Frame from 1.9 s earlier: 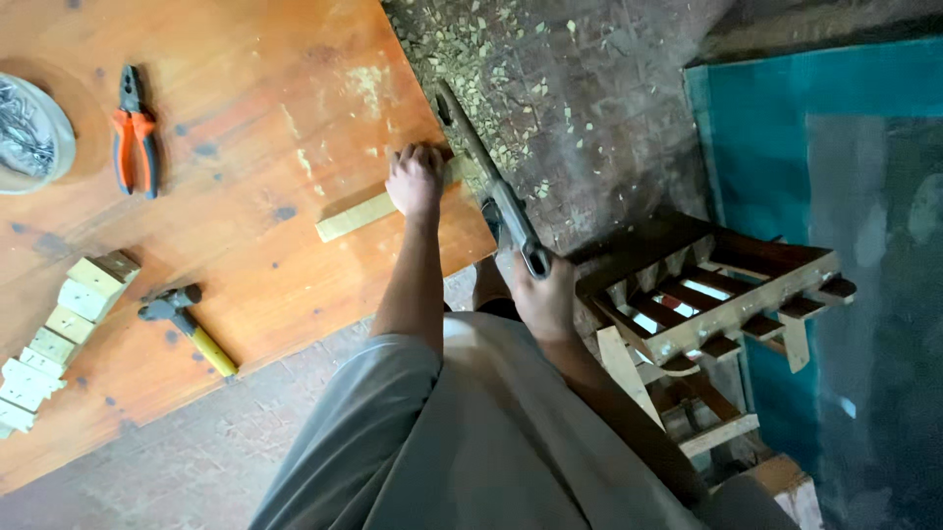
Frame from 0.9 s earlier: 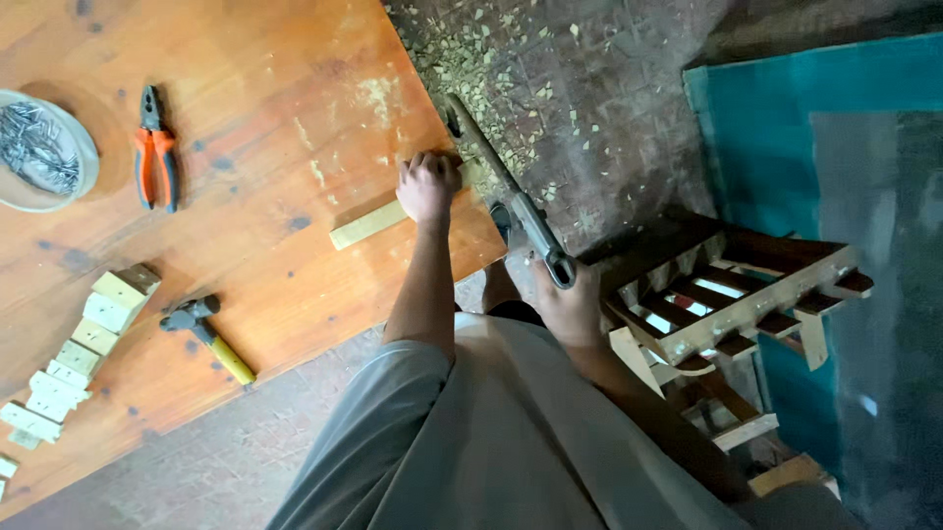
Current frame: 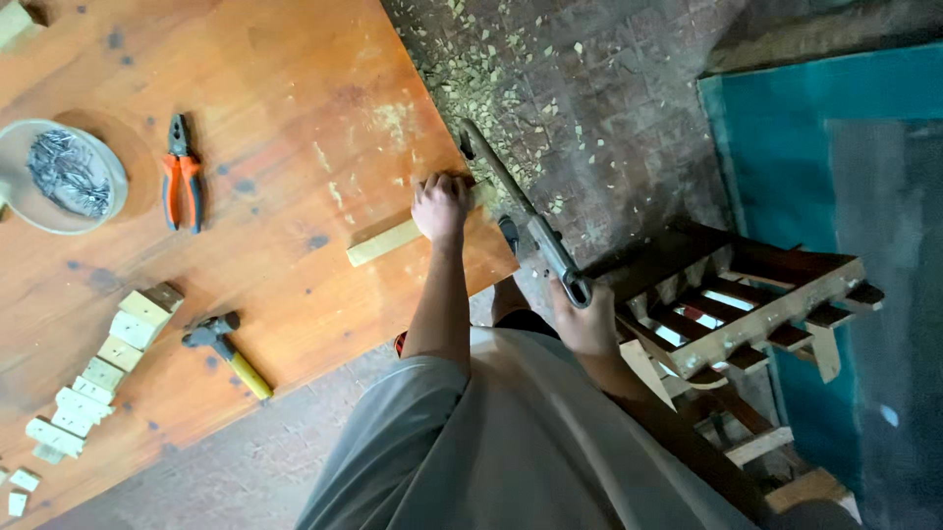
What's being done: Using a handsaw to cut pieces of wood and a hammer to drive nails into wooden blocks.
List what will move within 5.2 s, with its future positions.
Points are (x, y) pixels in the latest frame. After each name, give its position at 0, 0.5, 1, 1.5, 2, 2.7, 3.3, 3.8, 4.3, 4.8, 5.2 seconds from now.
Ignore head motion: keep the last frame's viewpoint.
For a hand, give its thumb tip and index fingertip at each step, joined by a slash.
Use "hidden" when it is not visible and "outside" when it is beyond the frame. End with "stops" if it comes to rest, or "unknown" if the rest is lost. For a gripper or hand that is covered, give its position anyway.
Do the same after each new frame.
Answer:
gray hacksaw: (526, 211) (478, 137) (516, 194) (502, 164) (482, 137) (518, 201) (485, 149) (505, 172) (508, 172) (484, 140) (520, 177)
right hand: (552, 282)/(556, 306) (490, 187)/(494, 210) (532, 261)/(538, 279) (516, 221)/(522, 242) (487, 172)/(494, 199) (532, 263)/(541, 284) (496, 195)/(503, 218) (518, 224)/(527, 245) (515, 229)/(525, 259) (490, 181)/(492, 201) (526, 234)/(531, 253)

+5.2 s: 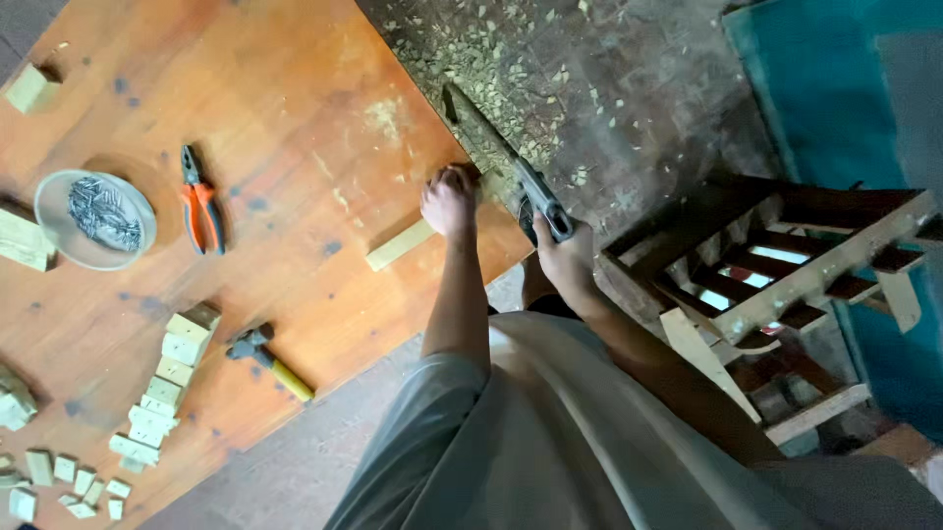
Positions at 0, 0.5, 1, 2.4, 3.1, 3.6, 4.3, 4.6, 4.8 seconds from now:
gray hacksaw: (514, 159) (489, 141) (518, 173) (489, 152) (476, 128) (503, 114) (647, 194) (636, 196) (635, 214)
left hand: (446, 165)/(454, 179) (443, 170)/(453, 182) (444, 172)/(455, 183) (447, 168)/(453, 178) (445, 175)/(454, 187) (445, 170)/(452, 182) (461, 219)/(441, 193) (448, 210)/(438, 187) (446, 215)/(438, 193)
right hand: (528, 217)/(537, 236) (505, 191)/(513, 208) (538, 237)/(553, 253) (519, 201)/(532, 226) (489, 166)/(501, 187) (510, 153)/(524, 184) (644, 227)/(657, 250) (638, 215)/(636, 237) (630, 227)/(637, 236)

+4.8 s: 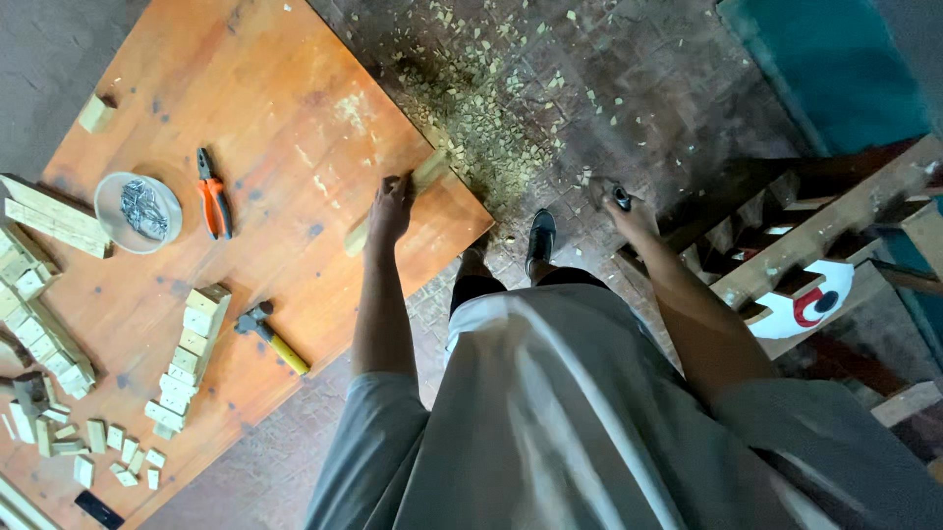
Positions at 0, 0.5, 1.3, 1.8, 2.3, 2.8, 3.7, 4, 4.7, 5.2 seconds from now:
gray hacksaw: (610, 191) (618, 213) (479, 129) (412, 110) (415, 120) (417, 121) (411, 122) (405, 122) (425, 118) (410, 118)
pale wooden strip: (398, 200) (387, 191) (387, 193) (380, 188) (379, 188) (375, 188) (381, 195) stops
left hand: (415, 195)/(409, 176) (392, 177)/(395, 165) (410, 178)/(403, 160) (398, 165)/(392, 168) (409, 173)/(391, 166) (395, 138)/(395, 153) (400, 147)/(402, 158) stops
right hand: (604, 203)/(617, 214) (610, 226)/(623, 236) (482, 150)/(501, 178) (438, 163)/(453, 185) (437, 174)/(455, 195) (437, 185)/(451, 208) (429, 181)/(449, 202) (421, 181)/(436, 208) (440, 178)/(462, 183) (431, 166)/(450, 187)

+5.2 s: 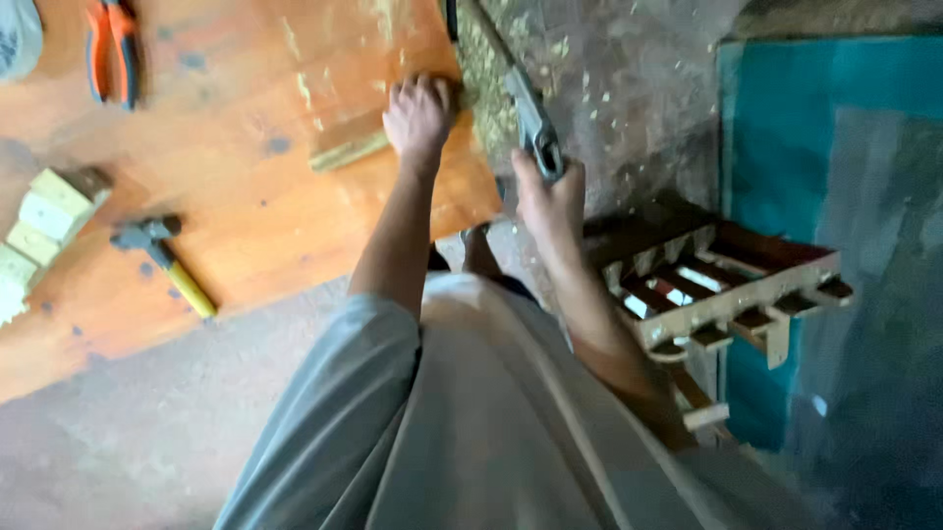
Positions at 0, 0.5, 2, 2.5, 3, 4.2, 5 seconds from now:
gray hacksaw: (516, 82) (536, 96) (532, 124) (490, 60) (552, 106) (539, 103) (521, 101)
pale wooden strip: (387, 132) (401, 137) (406, 146) (403, 148) (404, 144) (387, 115) (393, 114)
left hand: (438, 80)/(432, 91) (452, 96)/(439, 103) (441, 94)/(396, 52) (438, 91)/(399, 54) (436, 74)/(397, 50) (451, 108)/(443, 102) (445, 63)/(419, 51)
right hand: (518, 154)/(529, 187) (532, 178)/(545, 222) (526, 201)/(533, 225) (477, 103)/(480, 129) (545, 184)/(541, 197) (529, 190)/(538, 223) (516, 188)/(518, 208)

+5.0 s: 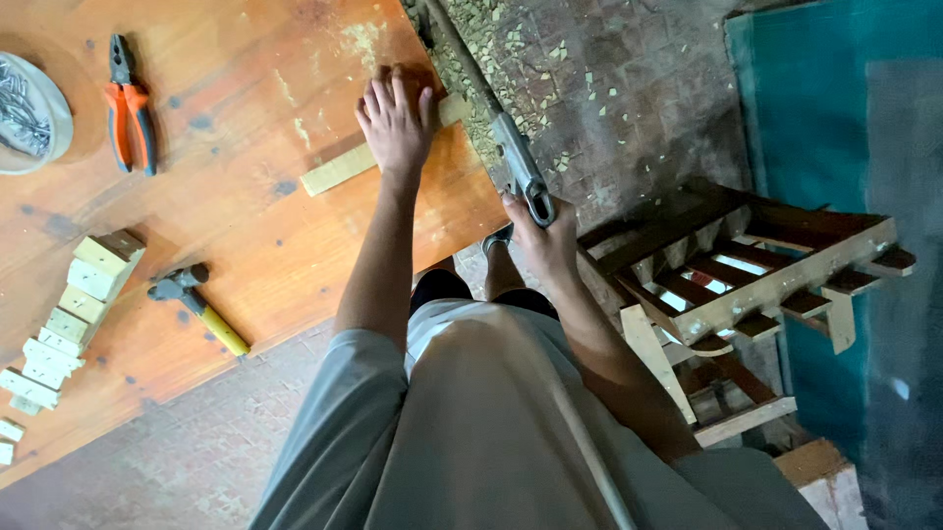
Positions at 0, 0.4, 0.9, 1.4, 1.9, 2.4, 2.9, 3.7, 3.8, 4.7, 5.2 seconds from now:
gray hacksaw: (498, 115) (494, 117) (501, 118) (505, 122) (505, 119) (495, 123) (493, 103) (486, 112) (496, 120) (496, 112) (457, 47)
left hand: (428, 90)/(402, 83) (425, 91)/(389, 60) (419, 88)/(381, 53) (424, 91)/(384, 54) (423, 94)/(384, 56) (422, 95)/(382, 55) (423, 96)/(384, 56) (426, 96)/(383, 52) stops
right hand: (506, 201)/(511, 221) (503, 203)/(523, 237) (509, 205)/(520, 232) (507, 208)/(520, 224) (524, 205)/(524, 226) (506, 201)/(519, 234) (505, 175)/(521, 186) (500, 184)/(516, 216) (515, 198)/(535, 229) (507, 194)/(514, 224) (477, 102)/(483, 116)

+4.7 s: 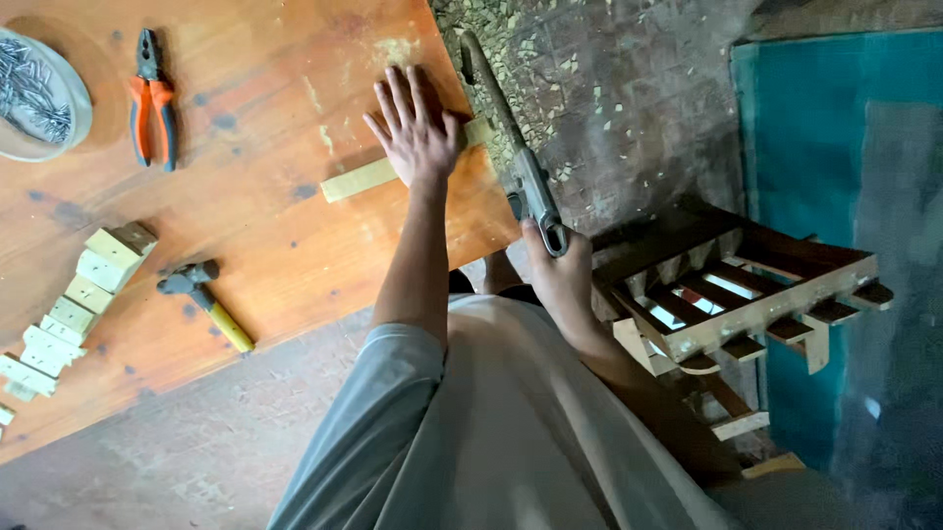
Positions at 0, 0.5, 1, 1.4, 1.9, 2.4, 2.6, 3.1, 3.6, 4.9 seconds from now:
gray hacksaw: (519, 147) (479, 73) (514, 130) (486, 72) (503, 69) (510, 127) (522, 160) (478, 76) (517, 145) (481, 84)
pale wooden strip: (404, 160) (402, 168) (407, 168) (407, 171) (407, 169) (405, 169) (410, 170) (412, 173) (409, 173) (414, 179)
left hand: (447, 116)/(408, 68) (452, 116)/(409, 70) (451, 120)/(411, 75) (450, 122)/(406, 80) (448, 122)/(405, 78) (445, 121)/(407, 75) (449, 122)/(406, 77) (451, 126)/(407, 84) (449, 123)/(404, 80) (454, 133)/(410, 93)
right hand: (524, 226)/(527, 254) (495, 127)/(498, 141) (527, 194)/(534, 227) (496, 126)/(494, 145) (501, 120)/(503, 140) (524, 192)/(546, 206) (537, 230)/(542, 261) (488, 123)/(496, 141) (525, 205)/(539, 235) (494, 134)/(496, 148)

